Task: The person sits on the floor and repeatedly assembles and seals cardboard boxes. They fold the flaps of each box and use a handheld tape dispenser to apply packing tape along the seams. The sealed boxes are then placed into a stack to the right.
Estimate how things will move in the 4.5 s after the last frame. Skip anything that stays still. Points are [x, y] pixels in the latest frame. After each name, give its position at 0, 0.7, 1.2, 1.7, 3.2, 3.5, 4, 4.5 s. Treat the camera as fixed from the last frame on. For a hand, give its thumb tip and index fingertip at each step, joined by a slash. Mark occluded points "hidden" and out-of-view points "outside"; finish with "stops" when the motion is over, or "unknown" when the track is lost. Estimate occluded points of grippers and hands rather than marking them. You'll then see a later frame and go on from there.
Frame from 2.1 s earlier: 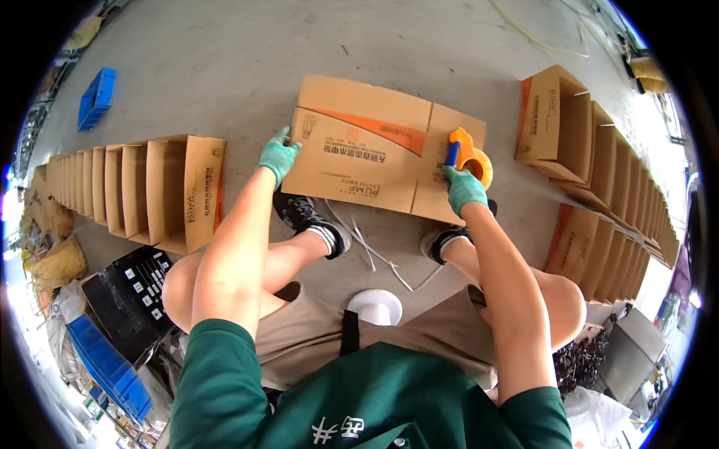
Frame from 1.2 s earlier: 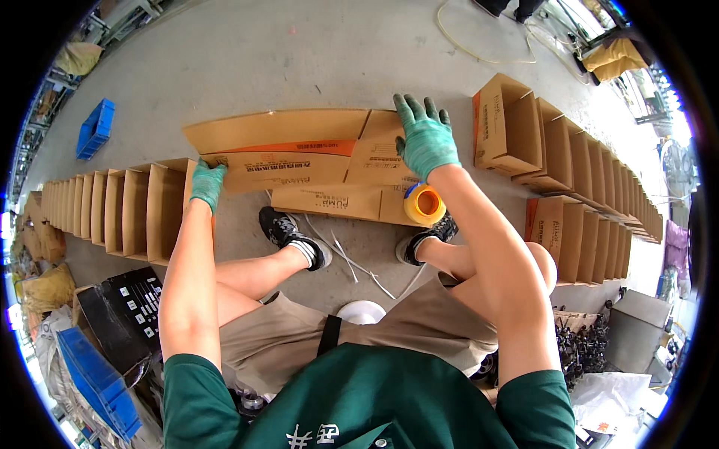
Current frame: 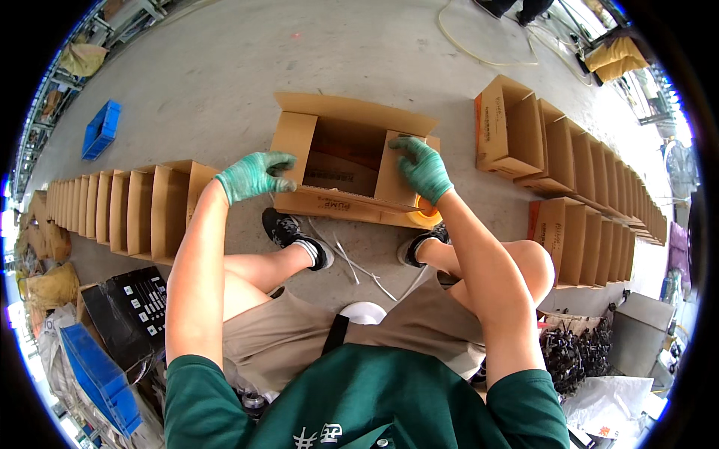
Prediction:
orange and blue tape dispenser: [425, 213] [425, 213] [425, 213] [460, 198] [381, 148] [371, 146] [361, 150] [360, 150]
brown cardboard box with orange stripe: [351, 157] [342, 161] [339, 164] [363, 161] [330, 163] stops
left hand: [294, 184]/[292, 159] [296, 152]/[263, 123] [276, 152]/[264, 134] [280, 150]/[271, 132] [336, 145]/[353, 152] [281, 139]/[283, 147] [264, 157]/[273, 164] [282, 146]/[283, 130]
right hand: [404, 159]/[394, 145] [406, 152]/[403, 135] [394, 157]/[404, 130] [428, 187]/[429, 183] [394, 141]/[397, 145] [382, 144]/[386, 143] [366, 150]/[378, 149] [366, 148]/[379, 151]

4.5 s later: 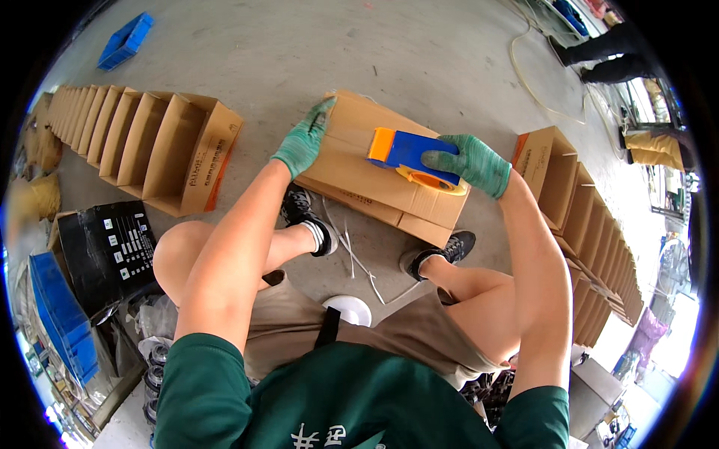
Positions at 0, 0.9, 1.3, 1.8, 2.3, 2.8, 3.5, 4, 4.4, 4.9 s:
orange and blue tape dispenser: [417, 158] [474, 199] [484, 208] [467, 193] stops
brown cardboard box with orange stripe: [368, 155] [400, 165] [384, 161] [402, 164] [389, 155] [612, 252] [526, 284] [528, 281] [536, 282] [547, 291]
left hand: [325, 119]/[331, 101] [365, 149]/[378, 128] [462, 204]/[459, 191] [404, 161]/[402, 114] [322, 103]/[302, 98] [556, 115]/[554, 96] [376, 149]/[383, 136] [319, 141]/[320, 133] [308, 142]/[310, 134] [297, 147]/[294, 132]
right hand: [426, 160]/[432, 164] [476, 205]/[475, 185] [460, 224]/[462, 209] [444, 191]/[447, 181] [447, 176]/[460, 163] [618, 305]/[618, 279] [508, 317]/[512, 320] [507, 279]/[509, 276] [521, 297]/[528, 289] [535, 250]/[531, 234]

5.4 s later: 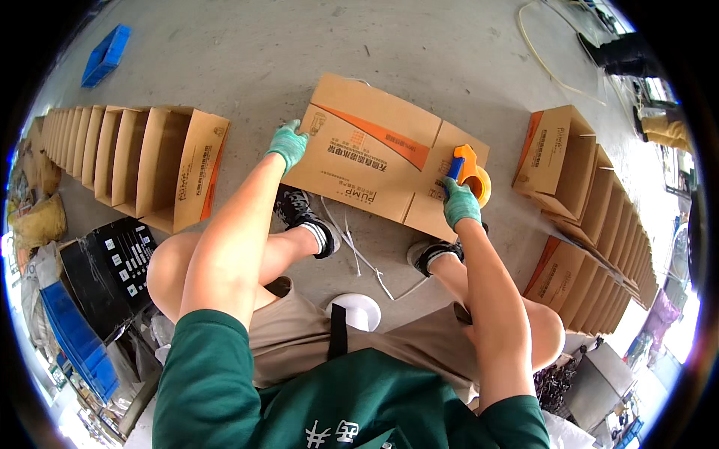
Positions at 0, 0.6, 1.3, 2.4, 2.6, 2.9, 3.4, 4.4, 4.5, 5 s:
orange and blue tape dispenser: [470, 176] [464, 196] [474, 262] [474, 262] [474, 262] [474, 262] [474, 262] [473, 189] [486, 186] [449, 225]
brown cardboard box with orange stripe: [382, 155] [351, 106] [325, 156] [391, 161] [392, 153] [387, 160] [379, 158] [385, 160] [395, 160] [385, 158]
left hand: [305, 134]/[300, 121] [236, 106]/[232, 91] [227, 104]/[213, 102] [328, 169]/[313, 145] [333, 146]/[311, 121] [336, 149]/[303, 97] [304, 127]/[306, 102] [303, 135]/[307, 111] [313, 130]/[318, 107] [305, 131]/[310, 107]
right hand: [451, 198]/[447, 182] [443, 200]/[452, 187] [461, 178]/[434, 141] [483, 154]/[478, 147] [507, 142]/[501, 136] [474, 154]/[472, 146] [446, 166]/[464, 141] [457, 179]/[452, 177] [471, 181]/[469, 177] [473, 155]/[463, 140]

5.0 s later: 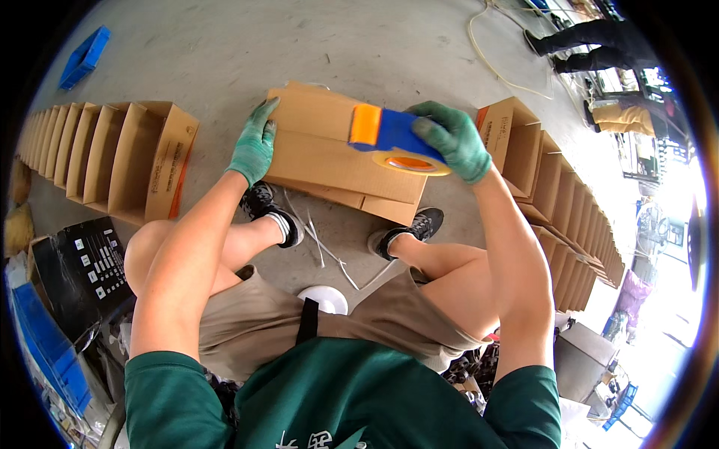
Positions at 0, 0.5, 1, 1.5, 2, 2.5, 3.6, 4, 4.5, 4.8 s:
orange and blue tape dispenser: [399, 139] [387, 147] [391, 144] [385, 142] [370, 142] [373, 142] [427, 166] [424, 172] [423, 178] [419, 175]
left hand: [272, 122]/[278, 101] [289, 112]/[283, 106] [339, 127]/[356, 133] [311, 123]/[318, 129] [235, 128]/[242, 129] [282, 120]/[282, 104] [350, 145]/[352, 123] [435, 183]/[432, 159] [348, 139]/[344, 101] [297, 123]/[261, 118]
right hand: [419, 126]/[411, 118] [399, 138]/[404, 142] [399, 139]/[406, 144] [394, 145]/[401, 146] [371, 141]/[389, 145] [374, 141]/[390, 143] [424, 173]/[428, 162] [424, 188]/[427, 184] [431, 155]/[433, 157] [414, 155]/[408, 152]

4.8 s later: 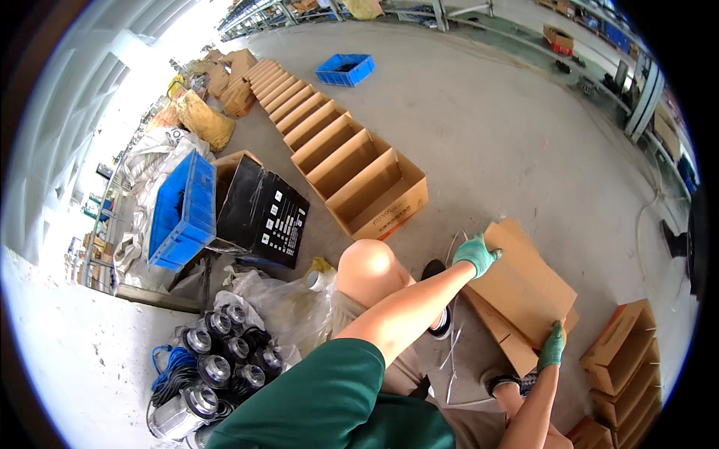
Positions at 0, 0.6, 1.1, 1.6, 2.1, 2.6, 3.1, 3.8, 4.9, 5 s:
orange and blue tape dispenser: [550, 341] [547, 333] [547, 333] [547, 333] [547, 333] [547, 333] [552, 330] [548, 342] [537, 352] [537, 352]
brown cardboard box with orange stripe: [520, 283] [631, 293] [587, 436] [573, 437] [572, 447] outside [584, 443] stops
brown cardboard box with orange stripe: [506, 335] [506, 335] [506, 335] [506, 335] [506, 335] [506, 335] [527, 285] [530, 254] [556, 293] [568, 283]
left hand: [500, 251]/[478, 232] [574, 221]/[582, 210] [566, 273]/[573, 266] [498, 247]/[499, 245] [471, 243]/[473, 242] [463, 248]/[467, 239] [463, 252]/[464, 238] [448, 203]/[452, 196] [470, 188]/[458, 186] [469, 190]/[457, 186]
right hand: [556, 321]/[553, 317] [624, 399]/[644, 380] outside [541, 442]/[561, 438] outside [585, 432]/[588, 426] [528, 347]/[536, 329] [532, 339]/[541, 336] [544, 325]/[538, 308] [549, 317]/[544, 310]

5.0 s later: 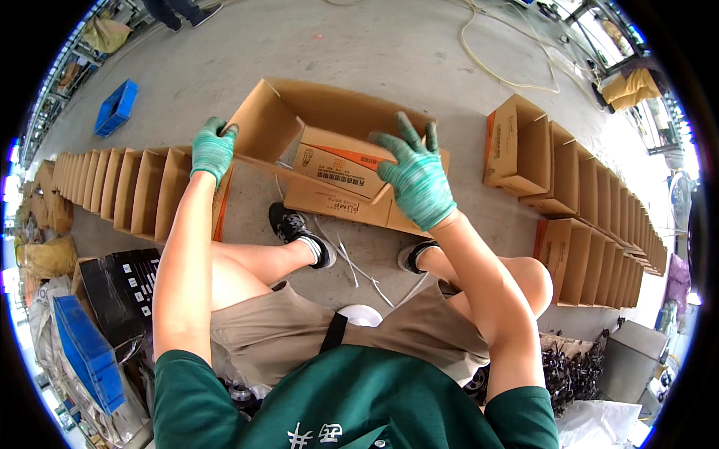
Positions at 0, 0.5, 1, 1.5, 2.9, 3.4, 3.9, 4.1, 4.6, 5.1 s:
orange and blue tape dispenser: [425, 210] [425, 210] [425, 210] [425, 210] [441, 192] [388, 134] [389, 160] [389, 160] [380, 159] [365, 160]
brown cardboard box with orange stripe: [328, 140] [347, 151] [342, 157] [344, 163] [352, 168] [352, 167] [340, 166] [334, 166] stops
left hand: [239, 128]/[229, 134] [291, 185]/[295, 152] [302, 153]/[274, 125] [282, 141]/[274, 130] [287, 155]/[278, 133] [289, 155]/[281, 132] [294, 142]/[288, 128] [322, 144]/[336, 171] [326, 151]/[326, 156] [262, 159]/[268, 163]
right hand: [399, 175]/[387, 174] [396, 173]/[390, 156] [409, 123]/[414, 122] [398, 163]/[405, 142] [420, 189]/[423, 187] [411, 110]/[401, 112] [397, 155]/[405, 160] [399, 154]/[407, 159] [389, 156]/[397, 156] [366, 159]/[382, 159]

